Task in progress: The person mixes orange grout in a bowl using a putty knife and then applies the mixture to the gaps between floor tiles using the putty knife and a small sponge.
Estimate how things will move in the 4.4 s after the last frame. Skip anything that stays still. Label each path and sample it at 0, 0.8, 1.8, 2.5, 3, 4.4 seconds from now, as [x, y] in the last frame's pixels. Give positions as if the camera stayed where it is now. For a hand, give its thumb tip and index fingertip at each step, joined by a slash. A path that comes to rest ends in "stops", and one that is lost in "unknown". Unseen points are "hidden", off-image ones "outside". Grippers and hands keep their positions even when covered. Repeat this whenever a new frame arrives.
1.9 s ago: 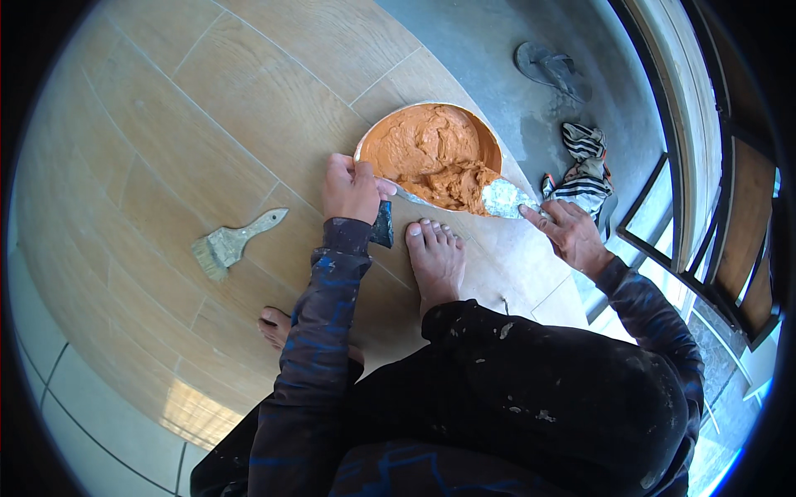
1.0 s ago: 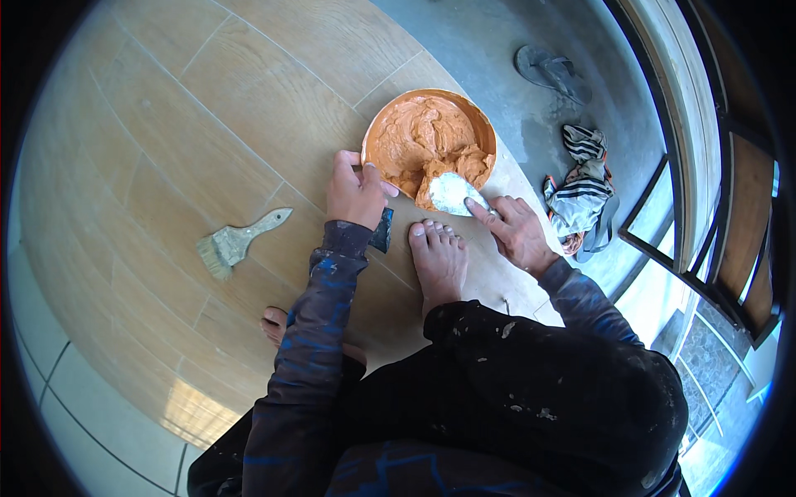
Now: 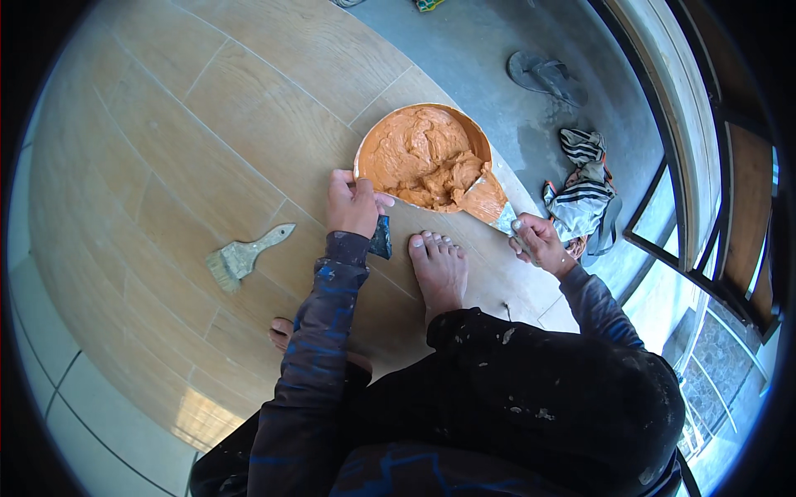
bowl of orange grout: [423, 158] [424, 162] [424, 161] [429, 163] [438, 159] [38, 281]
putty knife with green-tipped handle: [501, 216] [501, 181] [494, 178] [452, 119] [468, 114] hidden
small dark sponge pad: [381, 236] [390, 242] [382, 247] [383, 224] [516, 154] hidden
left hand: [364, 175]/[364, 178] [366, 184]/[365, 188] [376, 180]/[372, 195] [328, 178]/[343, 193] [379, 158]/[360, 155] [41, 333]/[54, 272]
right hand: [518, 223]/[514, 239] [520, 205]/[518, 189] [516, 216]/[504, 194] [484, 122]/[477, 102] [504, 166]/[496, 155] unknown

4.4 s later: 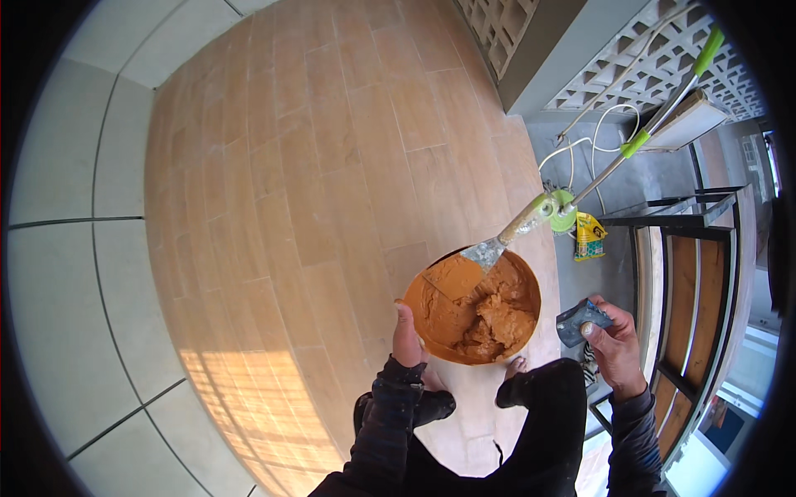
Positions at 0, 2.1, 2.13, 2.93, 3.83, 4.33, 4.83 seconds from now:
bowl of orange grout: [473, 306] outside outside outside outside outside hidden
putty knife with green-tipped handle: [490, 251] outside outside outside outside outside hidden
small dark sponge pad: [582, 322] outside outside outside outside outside outside
left hand: [395, 300]/[431, 282] outside outside outside stops
right hand: [583, 327]/[579, 321] outside outside outside outside outside outside

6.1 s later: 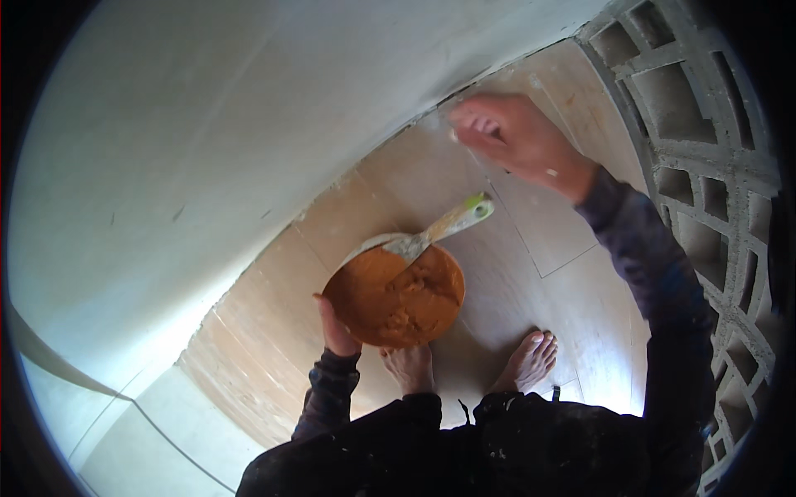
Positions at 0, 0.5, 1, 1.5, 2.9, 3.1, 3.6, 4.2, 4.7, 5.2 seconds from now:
bowl of orange grout: [394, 291] [403, 270] [405, 265] [402, 269] [410, 272] stops
putty knife with green-tipped handle: [418, 242] [481, 264] [562, 193] [505, 133] [469, 243] [479, 165] [492, 145] [325, 233] [329, 233] [404, 161]
left hand: [316, 295]/[348, 269] [325, 246]/[366, 230] [325, 244]/[361, 229] [325, 248]/[359, 232] [346, 236]/[344, 231] [318, 215]/[315, 204] [328, 239]/[321, 209] [318, 277]/[312, 255] [330, 278]/[310, 248] [338, 255]/[318, 225]
right hand: [469, 144]/[472, 140] [536, 257]/[511, 241] [593, 241]/[585, 207] [524, 173]/[518, 151] [516, 297]/[495, 272] [506, 210]/[494, 184] [509, 202]/[501, 175] [366, 228]/[357, 214] [361, 231]/[358, 224] [446, 170]/[438, 154]

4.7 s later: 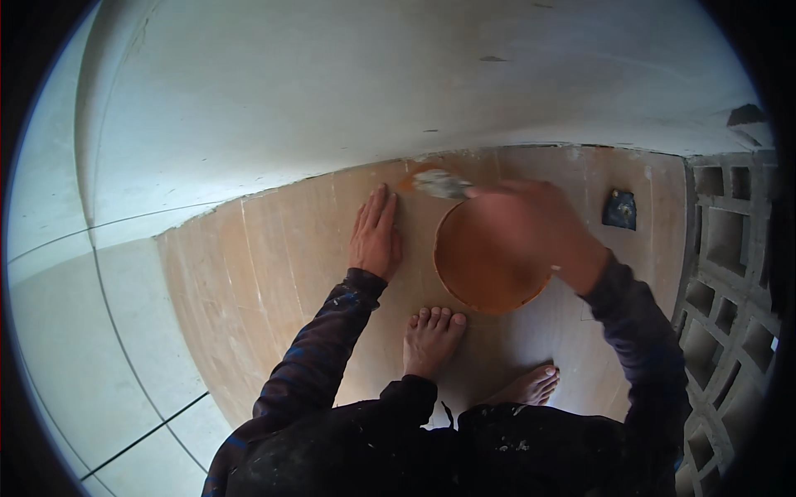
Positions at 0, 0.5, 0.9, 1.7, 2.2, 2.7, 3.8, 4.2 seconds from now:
putty knife with green-tipped handle: [448, 186] [549, 167] [605, 222] [598, 230] [505, 164] [539, 152] [526, 167] [593, 163]
left hand: [389, 231]/[389, 194] [412, 215]/[412, 177] [460, 206]/[488, 179] [475, 199]/[499, 175] [398, 231]/[413, 201] [444, 217]/[462, 185] [456, 204]/[477, 179] [493, 190]/[517, 166]
right hand: [482, 200]/[477, 194] [580, 192]/[574, 178] [626, 254]/[621, 235] [616, 263]/[611, 242] [542, 181]/[538, 174] [576, 166]/[571, 157] [560, 187]/[552, 174] [621, 193]/[615, 179]

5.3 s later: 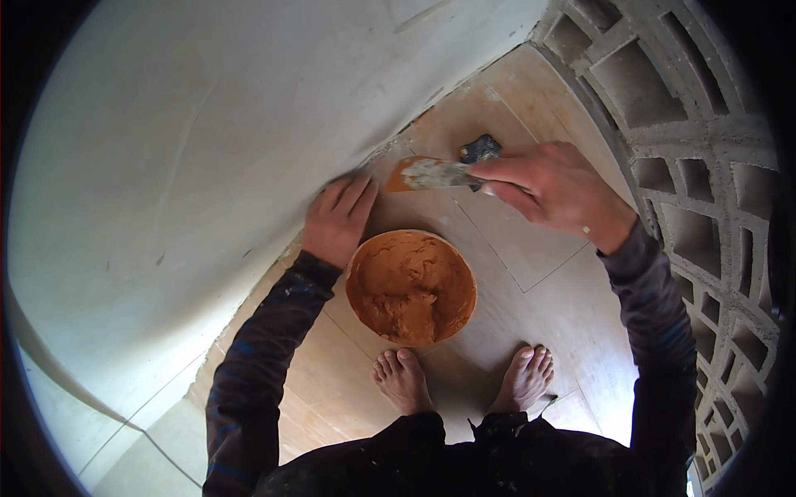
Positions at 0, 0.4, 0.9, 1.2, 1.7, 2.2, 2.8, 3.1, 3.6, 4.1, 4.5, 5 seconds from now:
putty knife with green-tipped handle: [448, 175] [422, 139] [469, 108] [542, 155] [565, 197] [569, 80] [568, 79] [563, 87] [554, 82] [557, 81] [563, 78] [555, 72]
left hand: [365, 216]/[372, 189] [368, 220]/[384, 193] [393, 200]/[411, 169] [400, 182]/[426, 154] [407, 158]/[427, 125] [388, 203]/[404, 176] [415, 191]/[431, 169] [416, 200]/[429, 180] [434, 197]/[448, 178] [413, 204]/[425, 185] [409, 213]/[422, 193] [407, 228]/[413, 208]
right hand: [492, 189]/[475, 172] [469, 135]/[453, 125] [515, 116]/[502, 100] [571, 192]/[569, 162] [579, 245]/[588, 212] [579, 115]/[578, 102] [577, 111]/[577, 102] [575, 115]/[576, 104] [570, 113]/[571, 102] [570, 110]/[571, 100] [570, 106]/[571, 97] [571, 102]/[569, 95]

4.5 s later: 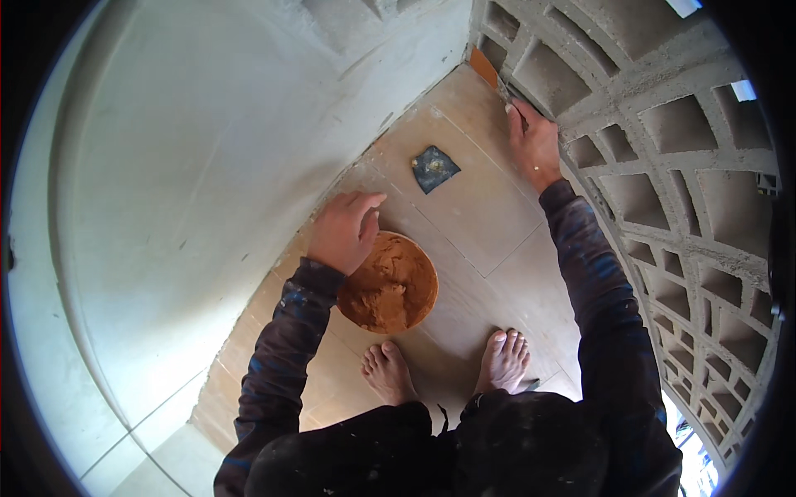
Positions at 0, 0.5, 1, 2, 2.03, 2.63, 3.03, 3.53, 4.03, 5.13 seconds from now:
putty knife with green-tipped handle: [500, 87] [500, 83] [457, 189] [330, 308] [329, 306] [346, 307] [352, 299] [360, 292] [363, 278] [353, 295]
small dark sponge pad: [434, 169] [434, 169] [434, 169] [434, 169] [434, 169] [434, 169] [440, 162] [439, 256] [402, 299] [481, 90]
left hand: [376, 216]/[386, 199] [376, 228]/[379, 211] [335, 313]/[335, 299] [340, 334]/[333, 317] [341, 333]/[333, 314] [347, 333]/[343, 313] [347, 324]/[332, 297] [352, 311]/[330, 285] [354, 301]/[343, 283] [307, 283]/[310, 274]
right hand: [508, 109]/[510, 102] [516, 106]/[515, 101] [475, 230]/[466, 201] [461, 160]/[456, 140] [457, 146]/[451, 126] [421, 277]/[414, 274] [444, 158]/[431, 131] [437, 253]/[428, 239] [410, 303]/[394, 286] [481, 100]/[487, 85]

